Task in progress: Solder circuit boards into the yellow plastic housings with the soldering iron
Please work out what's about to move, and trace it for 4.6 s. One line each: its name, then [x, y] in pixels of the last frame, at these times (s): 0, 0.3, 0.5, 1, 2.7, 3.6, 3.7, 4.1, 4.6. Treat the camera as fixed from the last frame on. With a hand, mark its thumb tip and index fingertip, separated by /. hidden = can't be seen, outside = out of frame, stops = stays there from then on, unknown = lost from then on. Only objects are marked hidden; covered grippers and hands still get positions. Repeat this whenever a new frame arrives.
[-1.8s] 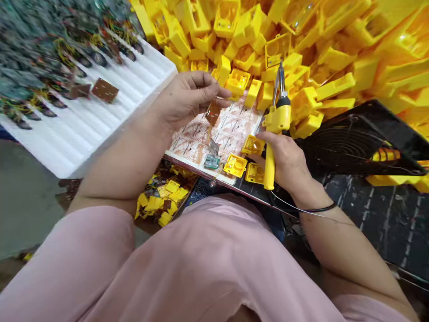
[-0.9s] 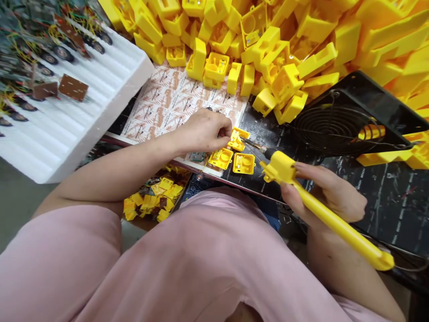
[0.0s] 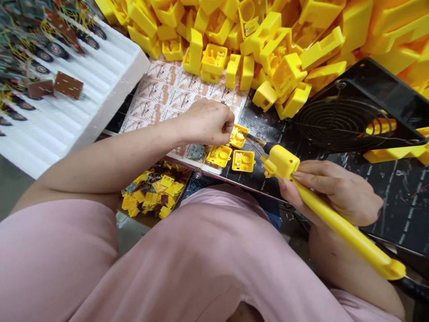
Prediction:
yellow soldering iron: [305, 190] [311, 187] [304, 187] [316, 185] [299, 173] [330, 198] [332, 201] [295, 201] [282, 196]
yellow plastic housing: [243, 161] [243, 161] [243, 161] [243, 161] [243, 161] [232, 152] stops
left hand: [225, 134]/[225, 135] [210, 94]/[207, 99] [204, 115]/[202, 118] [227, 126]/[228, 129] [197, 121]/[196, 119] [219, 142]/[220, 144] [223, 142]/[220, 144] [217, 138]/[217, 144] [219, 139]/[216, 146]
right hand: [278, 176]/[291, 183] [283, 175]/[317, 155] [283, 173]/[311, 155] [287, 169]/[314, 157] [269, 176]/[283, 152] unknown

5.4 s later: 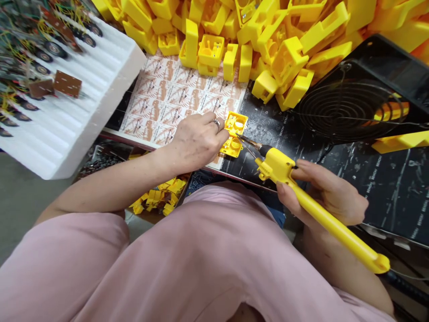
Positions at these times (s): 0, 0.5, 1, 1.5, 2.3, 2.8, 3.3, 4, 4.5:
yellow soldering iron: [298, 190] [291, 199] [288, 199] [294, 202] [311, 209] [315, 195] [364, 210] [380, 203] [331, 183]
left hand: [219, 133]/[216, 141] [219, 143]/[216, 145] [220, 144]/[213, 145] [219, 145]/[213, 146] [220, 145]/[215, 144] [221, 146]/[216, 147] [245, 151]/[253, 133] [255, 75]/[255, 42] [237, 136]/[241, 122]
right hand: [274, 180]/[295, 160] [268, 193]/[279, 194] [269, 195]/[275, 199] [272, 192]/[278, 198] [289, 199]/[288, 196] [290, 183]/[318, 168] [328, 187]/[378, 179] [323, 181]/outside [281, 181]/[311, 155]

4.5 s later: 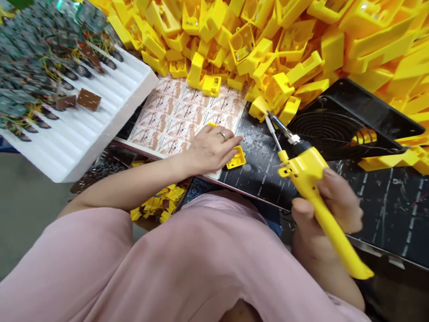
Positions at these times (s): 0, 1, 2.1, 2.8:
yellow soldering iron: [316, 197] [258, 158] [254, 160] [249, 156]
yellow plastic housing: [212, 128] [182, 120] [217, 156] [220, 158]
yellow plastic housing: [235, 157] [240, 166] [243, 169] [237, 169]
circuit board with wired speaker: [88, 99] [88, 99] [88, 99] [41, 40]
left hand: [235, 149]/[239, 137] [211, 145]/[206, 117] [218, 158]/[222, 133] [63, 46]/[75, 37]
right hand: [273, 194]/[299, 171] [238, 171]/[242, 159] [237, 171]/[237, 153] [234, 162]/[227, 151]

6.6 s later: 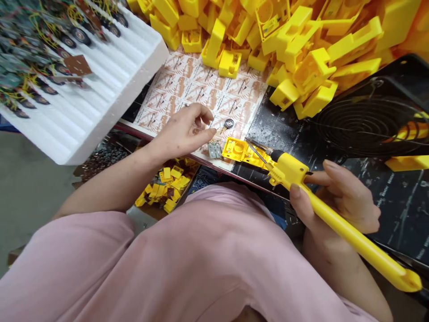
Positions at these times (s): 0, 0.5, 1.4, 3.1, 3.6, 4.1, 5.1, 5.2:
yellow soldering iron: [312, 197] [305, 197] [291, 197] [293, 157] [269, 149] [300, 171] [330, 218] [325, 218]
circuit board with wired speaker: hidden hidden hidden [153, 13] [220, 102] stops
left hand: [214, 133]/[213, 124] [223, 145]/[222, 147] [222, 148]/[218, 149] [162, 41]/[168, 26] [198, 122]/[210, 115] [211, 133]/[213, 131] [238, 149]/[235, 155] [239, 150]/[235, 155]

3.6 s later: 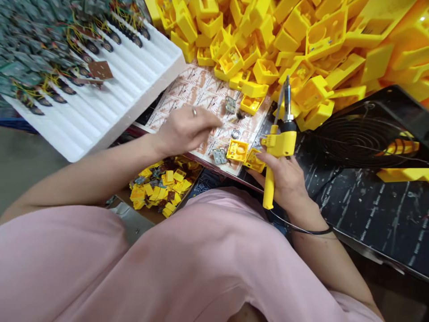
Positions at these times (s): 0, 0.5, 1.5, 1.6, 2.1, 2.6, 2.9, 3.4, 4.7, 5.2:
yellow soldering iron: [275, 157] [304, 178] [332, 221] [328, 221] [316, 220] [324, 222] [321, 222] [333, 216] hidden hidden
yellow plastic housing: [237, 150] [237, 150] [243, 157] [243, 157] hidden hidden hidden [243, 153] hidden hidden
yellow plastic housing: [255, 160] [255, 160] [263, 162] stops
left hand: [211, 129]/[221, 123] [219, 139]/[220, 137] [245, 156]/[240, 161] [245, 156]/[241, 161] [245, 159]/[240, 161] [245, 159]/[241, 160] [245, 159]/[240, 159] [243, 160]/[243, 152] [249, 152]/[245, 155] [249, 151]/[245, 154]
right hand: [254, 168]/[257, 153] [273, 173]/[280, 174] [303, 210]/[329, 197] [298, 212]/[320, 204] [290, 208]/[305, 215] [305, 211]/[309, 218] [301, 210]/[309, 216] [303, 199]/[320, 189] unknown

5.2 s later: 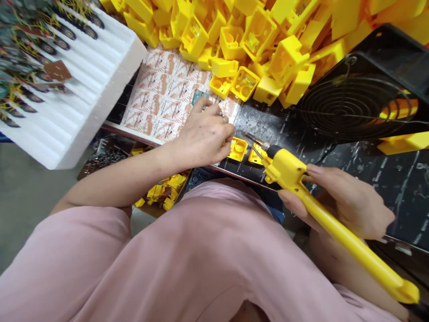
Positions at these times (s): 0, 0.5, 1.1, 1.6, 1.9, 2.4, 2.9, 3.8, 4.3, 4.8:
yellow soldering iron: hidden [299, 161] [261, 128] [267, 147] [272, 161] [281, 189] [307, 189] [306, 185] [281, 180] [298, 181]
yellow plastic housing: [237, 149] [224, 156] [217, 156] stops
yellow plastic housing: [259, 155] [259, 155] [237, 137] [232, 136] stops
left hand: [227, 138]/[225, 141] [226, 164]/[237, 156] [198, 103]/[199, 106] [219, 130]/[220, 134] [222, 130]/[220, 135] [221, 132]/[219, 136] [220, 131]/[219, 136] [221, 124]/[222, 127] [222, 125]/[221, 129] [224, 125]/[221, 130]

